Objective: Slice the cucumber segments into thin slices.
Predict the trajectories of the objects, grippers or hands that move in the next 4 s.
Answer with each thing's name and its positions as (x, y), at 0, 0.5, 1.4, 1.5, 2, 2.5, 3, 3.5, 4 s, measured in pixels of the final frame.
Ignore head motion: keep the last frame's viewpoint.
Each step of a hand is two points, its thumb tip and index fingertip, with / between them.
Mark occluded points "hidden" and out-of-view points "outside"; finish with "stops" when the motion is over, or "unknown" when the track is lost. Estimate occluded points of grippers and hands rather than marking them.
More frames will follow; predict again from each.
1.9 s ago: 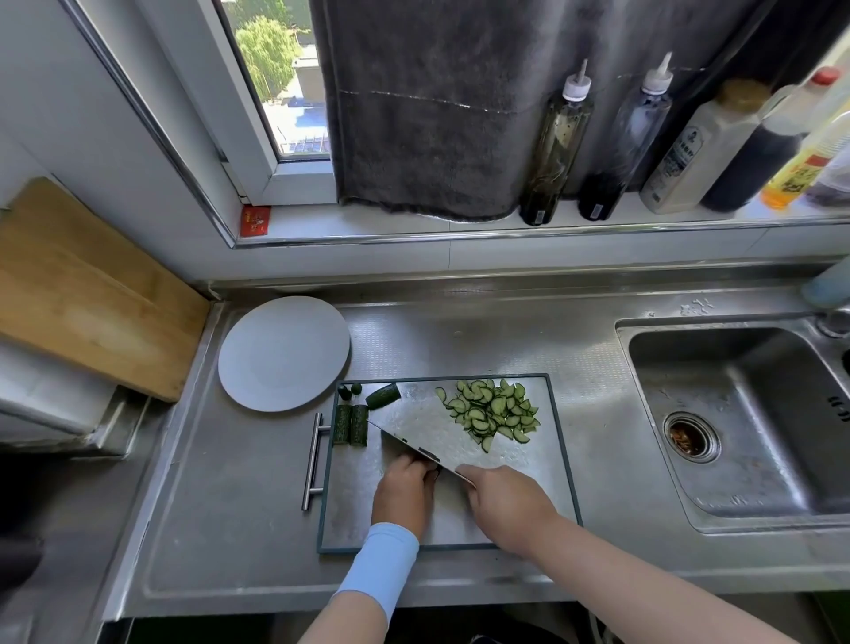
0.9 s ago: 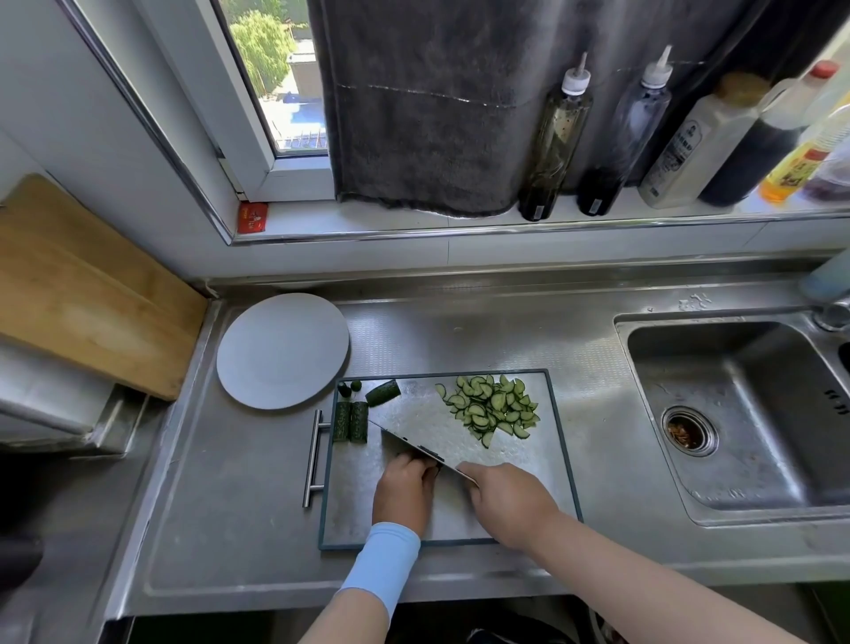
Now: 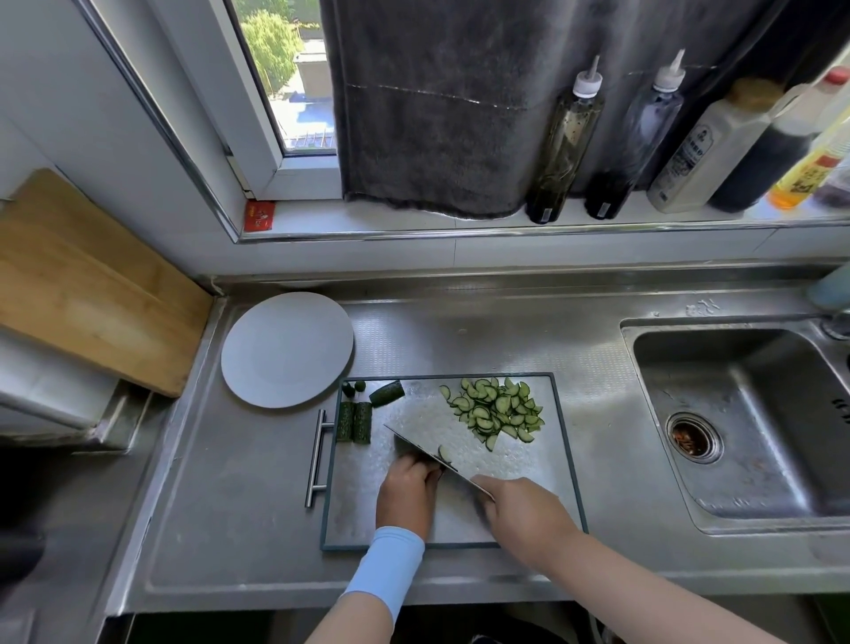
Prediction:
right hand: (490, 493)/(469, 488) (484, 490)/(467, 492) (481, 488)/(459, 487) (481, 489)/(462, 490) (495, 500)/(484, 504) (484, 491)/(477, 508) (487, 502)/(478, 507) (490, 499)/(481, 513) (481, 498)/(469, 502)

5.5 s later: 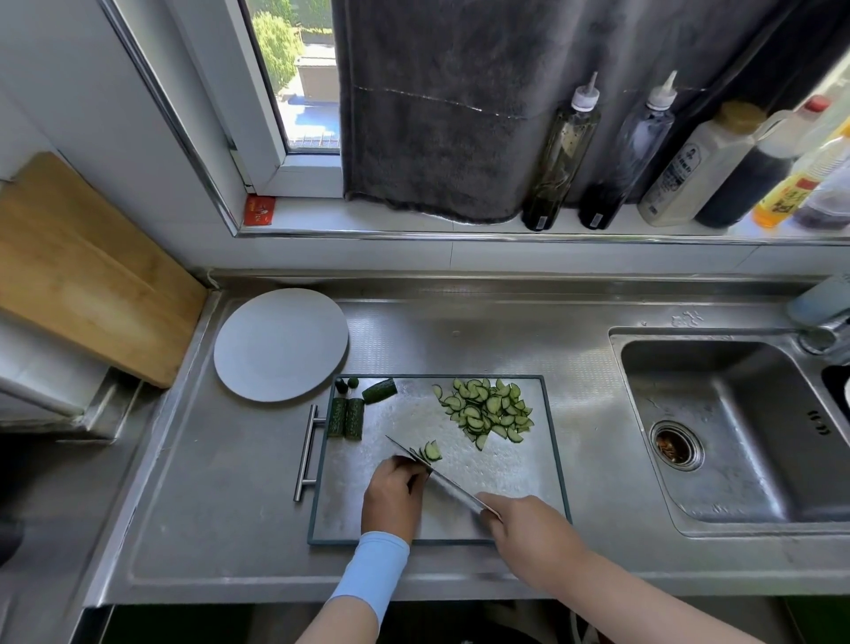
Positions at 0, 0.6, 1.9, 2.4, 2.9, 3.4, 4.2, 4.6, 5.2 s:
steel kitchen knife: (446, 481) (425, 464) (421, 466) (437, 479) (424, 471) (448, 443) (499, 448) (492, 451) (477, 443)
small bunch of cucumber slices: (430, 451) (430, 451) (430, 451) (430, 451) (430, 451) (451, 443) (482, 430) (481, 422) hidden
left hand: (422, 480)/(424, 474) (420, 485)/(424, 475) (420, 487)/(422, 479) (419, 487)/(422, 478) (417, 491)/(420, 484) (418, 483)/(421, 482) (460, 441)/(482, 424) (471, 441)/(493, 425) (415, 415)/(443, 405)
right hand: (489, 508)/(485, 521) (468, 497)/(459, 509) (465, 498)/(451, 505) (480, 509)/(469, 523) (468, 507)/(456, 522) (478, 472)/(478, 494) (541, 484)/(529, 466) (534, 479)/(520, 467) (521, 453)/(510, 451)

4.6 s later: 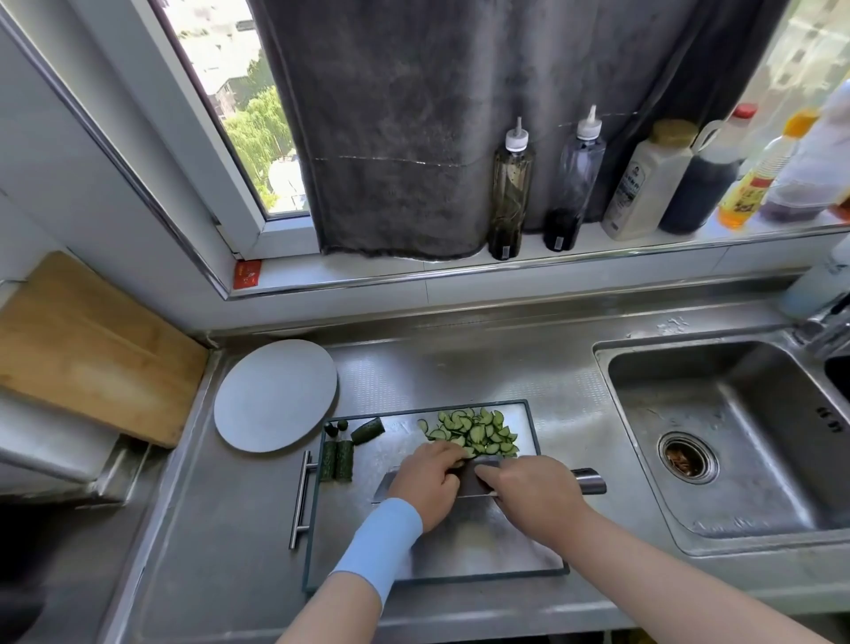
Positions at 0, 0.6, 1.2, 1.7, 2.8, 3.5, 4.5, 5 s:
steel kitchen knife: (473, 482) (454, 475) (439, 467) (448, 482) (408, 508) (408, 507) (422, 494) (405, 476)
cucumber segment: hidden (401, 524) (401, 524) (400, 524) (398, 514) (398, 514) (407, 499) (408, 499)
left hand: (448, 474)/(471, 456) (392, 453)/(419, 440) (358, 456)/(368, 442) (404, 524)/(409, 516) (406, 523)/(411, 517) (404, 527)/(410, 519) (412, 497)/(418, 494) (415, 502)/(418, 497)
right hand: (517, 507)/(501, 496) (498, 482)/(487, 480) (478, 486)/(485, 507) (484, 507)/(485, 518) (455, 536)/(439, 517) (454, 534)/(436, 526) (467, 525)/(453, 522) (446, 508)/(437, 515)

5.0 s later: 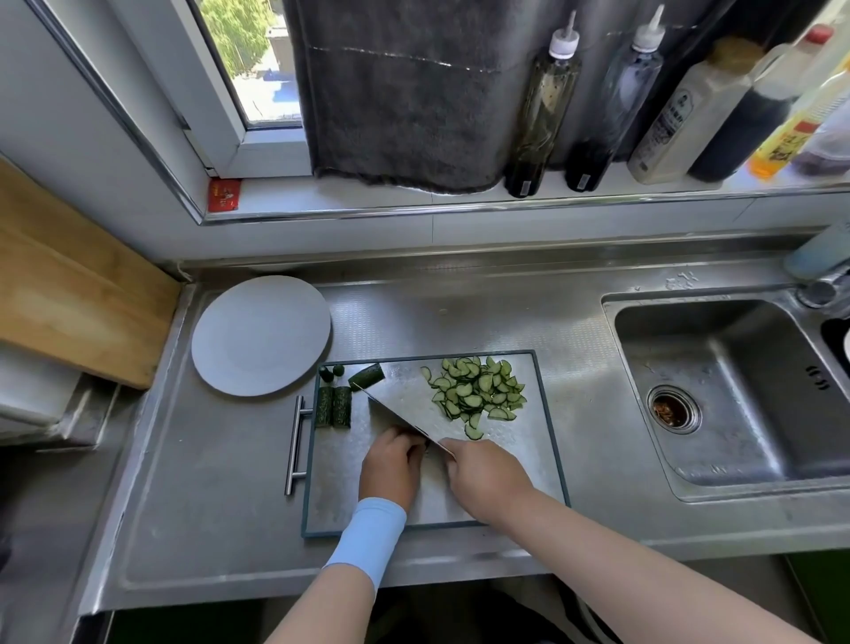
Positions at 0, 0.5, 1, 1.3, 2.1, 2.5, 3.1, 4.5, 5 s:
steel kitchen knife: (413, 425) (429, 445) (407, 429) (410, 432) (406, 432) (419, 448) (407, 435) (404, 436) (418, 447)
right hand: (457, 458)/(446, 464) (477, 477)/(458, 472) (452, 461)/(436, 458) (458, 468)/(444, 470) (454, 467)/(441, 481) (468, 477)/(465, 498) (458, 469)/(451, 489) (453, 465)/(450, 479) (465, 479)/(457, 490)

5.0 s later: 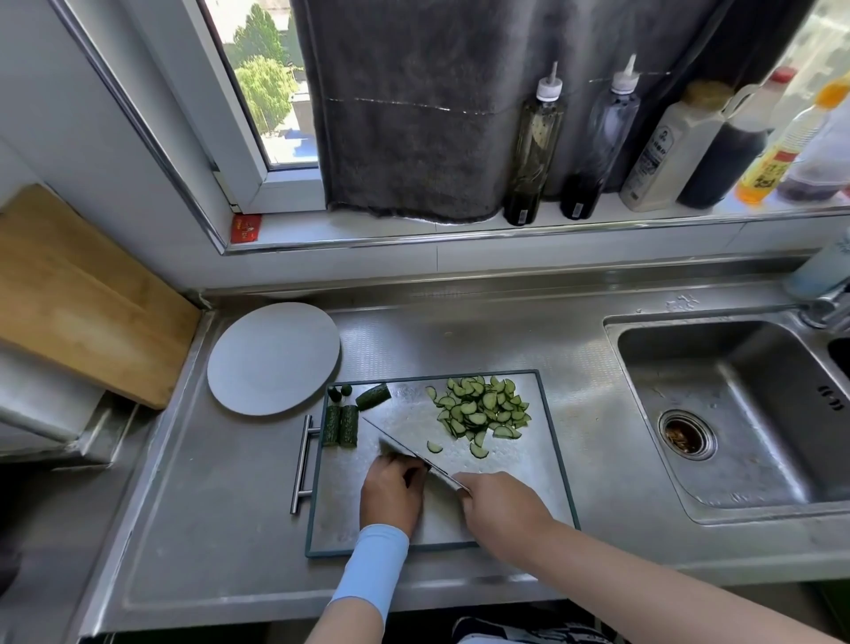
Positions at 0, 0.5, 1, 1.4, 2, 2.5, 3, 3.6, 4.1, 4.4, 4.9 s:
steel kitchen knife: (422, 461) (407, 448) (424, 463) (406, 453) (420, 464) (405, 452) (417, 458) (409, 449) (418, 456) (418, 459) (407, 446)
right hand: (470, 494)/(462, 505) (457, 481)/(453, 497) (476, 500)/(475, 515) (464, 490)/(453, 501) (473, 498)/(474, 513) (458, 488)/(453, 503) (465, 491)/(471, 509) (460, 485)/(460, 502) (467, 489)/(472, 511) (474, 498)/(474, 515) (457, 483)/(458, 501)

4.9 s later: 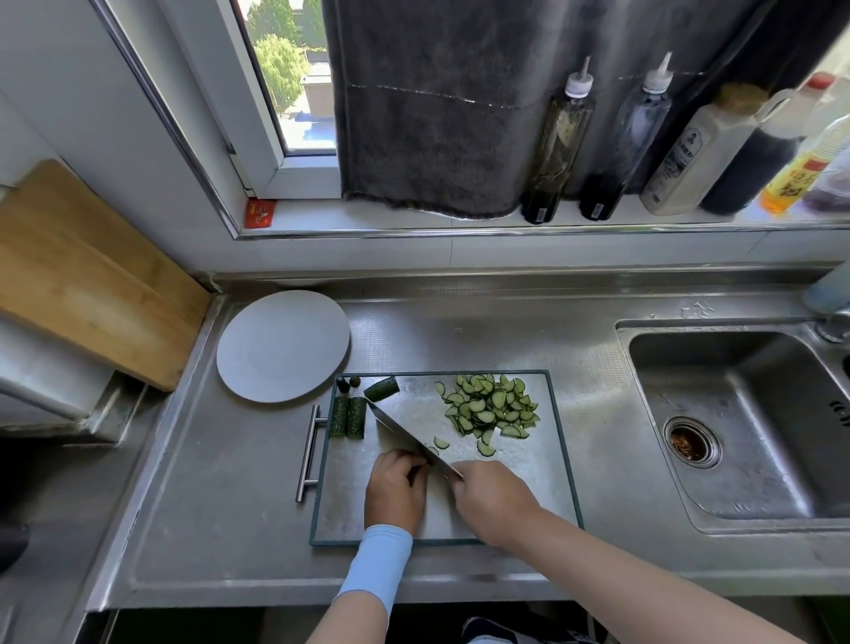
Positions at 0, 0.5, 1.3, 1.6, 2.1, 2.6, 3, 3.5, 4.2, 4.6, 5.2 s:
steel kitchen knife: (416, 442) (431, 455) (425, 450) (430, 454) (428, 452) (415, 439) (441, 429) (481, 431) (481, 456) (479, 452) (444, 460)
left hand: (423, 476)/(424, 469) (423, 473)/(425, 467) (424, 470)/(423, 466) (425, 467)/(425, 464) (424, 470)/(425, 465) (422, 472)/(424, 468) (427, 451)/(431, 451) (372, 414)/(392, 405) (435, 438)/(465, 443) (410, 427)/(439, 423) (349, 414)/(366, 399)
right hand: (464, 481)/(465, 500) (478, 492)/(485, 515) (469, 485)/(472, 509) (477, 491)/(481, 514) (475, 490)/(479, 513) (460, 475)/(460, 497) (473, 456)/(486, 478) (525, 444)/(509, 428) (516, 461)/(505, 460) (518, 460)/(508, 456) (487, 481)/(481, 485)

